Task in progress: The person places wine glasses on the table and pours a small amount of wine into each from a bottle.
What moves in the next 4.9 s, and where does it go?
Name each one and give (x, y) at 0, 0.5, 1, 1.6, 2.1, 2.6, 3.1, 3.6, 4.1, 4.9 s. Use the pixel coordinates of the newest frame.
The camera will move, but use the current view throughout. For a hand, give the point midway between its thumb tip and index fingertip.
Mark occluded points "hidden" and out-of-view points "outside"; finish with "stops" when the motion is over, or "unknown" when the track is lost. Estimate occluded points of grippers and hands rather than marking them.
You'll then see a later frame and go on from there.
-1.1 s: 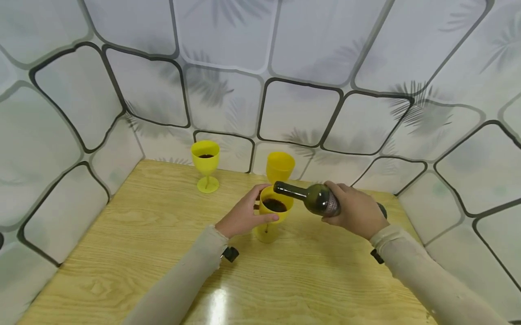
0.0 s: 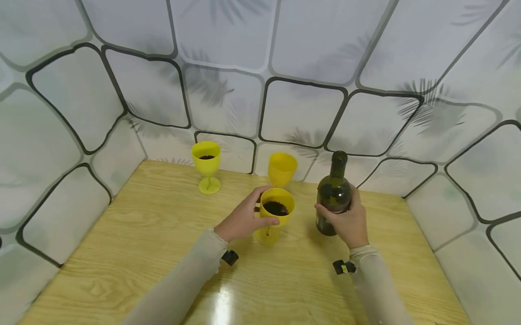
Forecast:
yellow plastic wine glass: (274, 214) (274, 213) (274, 214) (274, 214) (275, 213) (268, 208) (251, 195) (248, 180) (247, 172) (247, 169)
left hand: (276, 203) (276, 203) (276, 203) (276, 203) (277, 205) (268, 200) (252, 185) (247, 171) (245, 162) (242, 189)
right hand: (328, 194) (334, 196) (338, 198) stops

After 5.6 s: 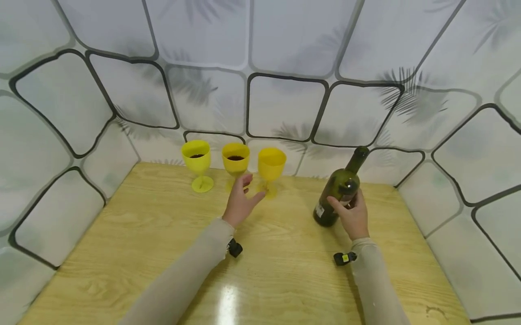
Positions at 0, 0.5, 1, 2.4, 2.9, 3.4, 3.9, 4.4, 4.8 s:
yellow plastic wine glass: (270, 171) (270, 171) (271, 171) (263, 206) (264, 207) (265, 209) (260, 209) stops
left hand: (258, 182) (266, 169) (270, 167) (261, 205) (265, 202) (267, 203) (261, 199) stops

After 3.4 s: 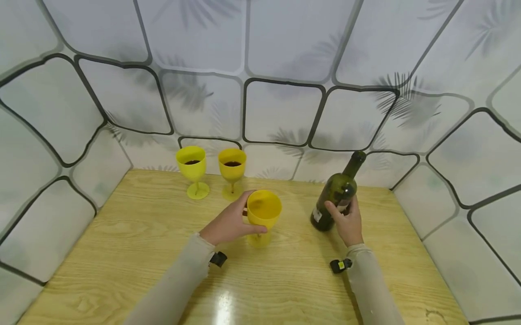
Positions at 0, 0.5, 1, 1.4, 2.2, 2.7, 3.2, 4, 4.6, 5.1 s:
dark green wine bottle: (337, 194) (335, 195) (334, 197) (331, 200) (323, 209) (316, 213) (313, 218) (316, 206) (325, 197) (325, 192)
right hand: (334, 194) (333, 195) (331, 197) (329, 199) (319, 209) (308, 215) (306, 215) (311, 205) (317, 197) (318, 194)

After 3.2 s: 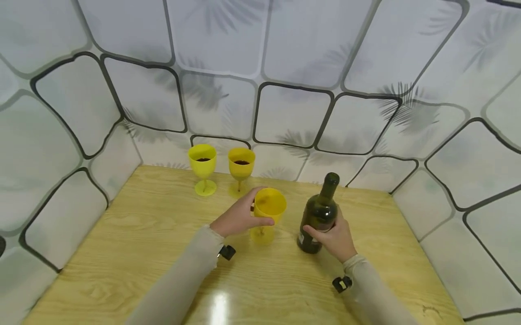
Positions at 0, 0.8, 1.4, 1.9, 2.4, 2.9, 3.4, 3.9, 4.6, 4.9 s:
dark green wine bottle: (318, 216) (322, 204) (331, 196) (331, 191) stops
right hand: (312, 212) (317, 203) (323, 196) (324, 192) stops

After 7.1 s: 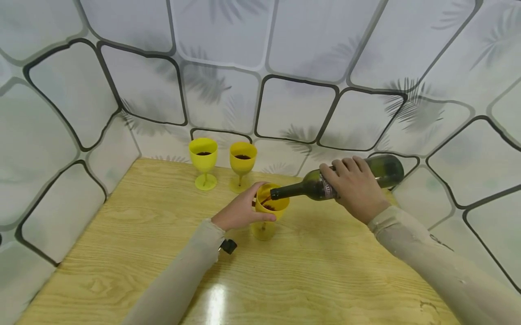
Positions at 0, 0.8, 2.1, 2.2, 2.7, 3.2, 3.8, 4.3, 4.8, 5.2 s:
dark green wine bottle: (338, 180) (339, 178) (338, 173) (336, 173) (335, 171) (333, 171) (333, 169) (333, 171) (332, 177) (330, 186)
right hand: (330, 183) (331, 178) (326, 174) (326, 173) (324, 170) (322, 170) (320, 168) (321, 171) (324, 177) (323, 188)

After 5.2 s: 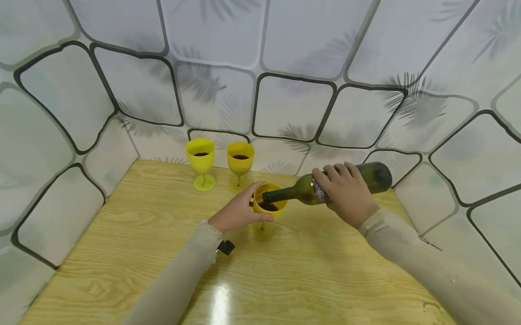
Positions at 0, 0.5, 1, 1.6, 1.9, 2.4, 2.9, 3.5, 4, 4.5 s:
dark green wine bottle: (329, 185) (324, 192) (323, 188) (334, 191) (341, 191) (346, 193) (346, 194) (350, 194) stops
right hand: (321, 188) (315, 191) (317, 188) (327, 187) (335, 188) (341, 190) (342, 190) (345, 191) stops

